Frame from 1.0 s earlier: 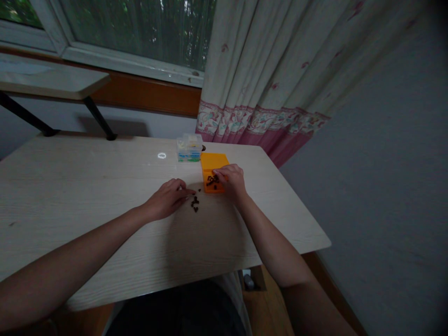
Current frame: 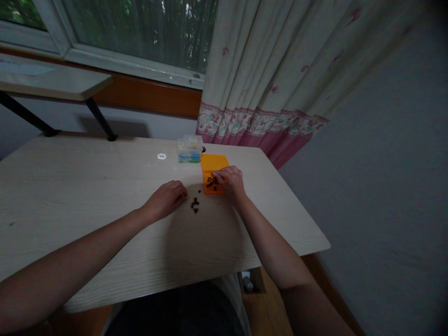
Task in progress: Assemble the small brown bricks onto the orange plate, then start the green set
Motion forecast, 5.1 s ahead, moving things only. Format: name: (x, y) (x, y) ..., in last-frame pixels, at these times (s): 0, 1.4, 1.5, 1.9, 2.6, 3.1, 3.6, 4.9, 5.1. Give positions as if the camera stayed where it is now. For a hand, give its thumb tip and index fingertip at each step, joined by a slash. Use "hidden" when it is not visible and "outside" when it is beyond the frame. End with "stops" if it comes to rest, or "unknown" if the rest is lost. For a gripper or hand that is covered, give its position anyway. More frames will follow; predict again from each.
small brown brick: (186, 196) (182, 190) (182, 190) (198, 181) (219, 167) (219, 175) hidden hidden hidden
left hand: (187, 197)/(186, 198) (183, 187)/(181, 194) (183, 187)/(181, 194) (182, 186)/(184, 193) (183, 187)/(185, 194) (183, 188)/(184, 194) (183, 188)/(185, 195) (188, 205)/(195, 199) (191, 212)/(199, 205)
right hand: (214, 175)/(213, 175) (186, 194)/(184, 193) (187, 193)/(185, 193) (200, 180)/(197, 182) (222, 168)/(219, 168) (221, 173)/(219, 175) (218, 175)/(218, 177) stops

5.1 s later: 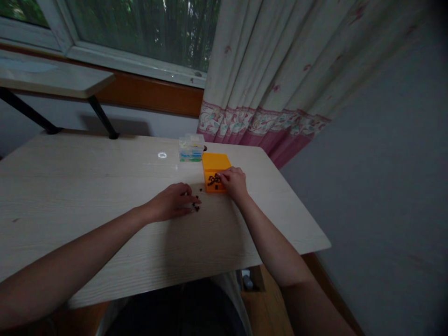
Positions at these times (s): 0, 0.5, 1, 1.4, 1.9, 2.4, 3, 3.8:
small brown brick: hidden hidden hidden (188, 191) (188, 188) (188, 190) (188, 190) (217, 170)
left hand: (193, 210)/(200, 203) (192, 203)/(192, 202) (189, 196)/(188, 196) (189, 191)/(185, 193) (187, 188)/(183, 193) (187, 188)/(184, 194) (186, 186)/(186, 192) (190, 201)/(190, 195)
right hand: (219, 174)/(219, 174) (219, 174)/(219, 174) (219, 174)/(219, 174) (220, 172)/(219, 172) (193, 193)/(191, 187) (191, 194)/(189, 192) (192, 193)/(190, 192) (219, 170)/(217, 170)

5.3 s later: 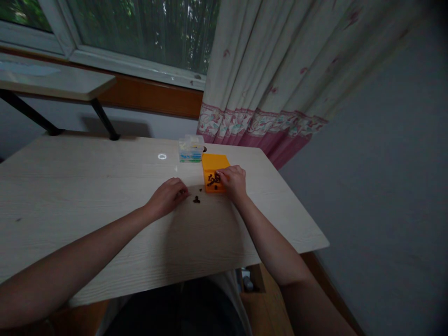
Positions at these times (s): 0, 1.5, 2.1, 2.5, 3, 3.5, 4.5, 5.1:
small brown brick: (189, 199) (189, 199) (188, 194) (187, 191) (187, 188) (188, 186) (188, 190) (194, 183)
small brown brick: (188, 194) (186, 189) (217, 170) (217, 175) hidden hidden hidden hidden
left hand: (189, 193)/(186, 195) (187, 184)/(184, 194) (186, 198)/(185, 194) (185, 195)/(183, 195) (186, 189)/(185, 192) (187, 185)/(184, 184) stops
right hand: (218, 172)/(217, 172) (192, 191)/(187, 191) (219, 171)/(217, 172) (219, 173)/(218, 175) (215, 174)/(213, 175) (191, 191)/(189, 188) (191, 193)/(189, 192) (197, 187)/(196, 186)

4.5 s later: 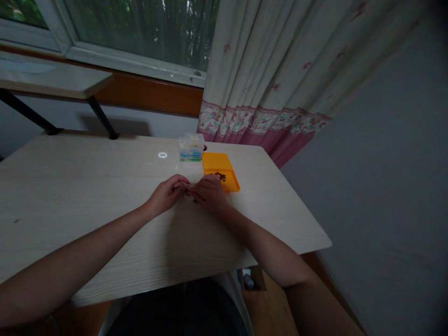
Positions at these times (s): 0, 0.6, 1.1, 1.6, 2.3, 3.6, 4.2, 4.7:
small brown brick: (187, 190) (193, 183) (219, 166) (221, 175) hidden hidden hidden hidden
left hand: (187, 186)/(188, 184) (185, 185)/(187, 183) (184, 186)/(188, 183) (185, 187)/(188, 185) (193, 206)/(199, 199) (185, 183)/(186, 186) (186, 184)/(184, 190) (186, 184)/(184, 189)
right hand: (191, 192)/(189, 192) (197, 186)/(196, 186) (221, 168)/(220, 168) (221, 174)/(221, 175) (219, 172)/(218, 173) (191, 189)/(188, 184) stops

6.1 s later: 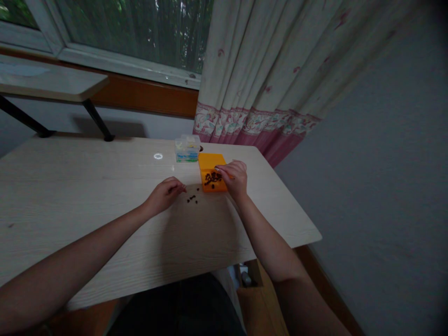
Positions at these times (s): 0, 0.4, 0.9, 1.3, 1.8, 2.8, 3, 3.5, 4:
left hand: (185, 186)/(184, 193) (185, 187)/(185, 193) (185, 188)/(186, 194) (185, 189)/(186, 194) (185, 189)/(186, 194) (186, 192)/(187, 193) (188, 197)/(188, 195) (189, 202)/(187, 199) (186, 196)/(184, 196)

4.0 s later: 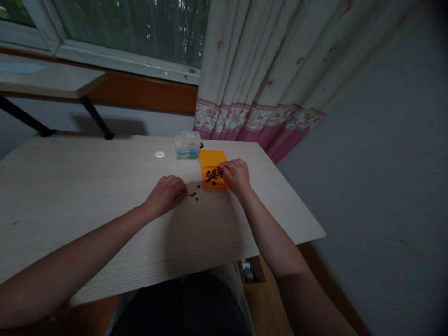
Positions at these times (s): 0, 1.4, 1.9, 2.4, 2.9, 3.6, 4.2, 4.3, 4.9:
small brown brick: (186, 194) (190, 191) (191, 191) (191, 187) (194, 183) (219, 164) (224, 167) (223, 168) (226, 172)
left hand: (187, 193)/(184, 193) (189, 195)/(189, 184) (188, 195)/(190, 184) (187, 194)/(191, 185) (187, 194)/(193, 180) (184, 189)/(191, 182) stops
right hand: (221, 165)/(219, 166) (193, 193)/(190, 191) (193, 192)/(191, 192) (194, 189)/(190, 189) (197, 184)/(195, 185) (221, 163)/(220, 164) (227, 167)/(225, 167) stops

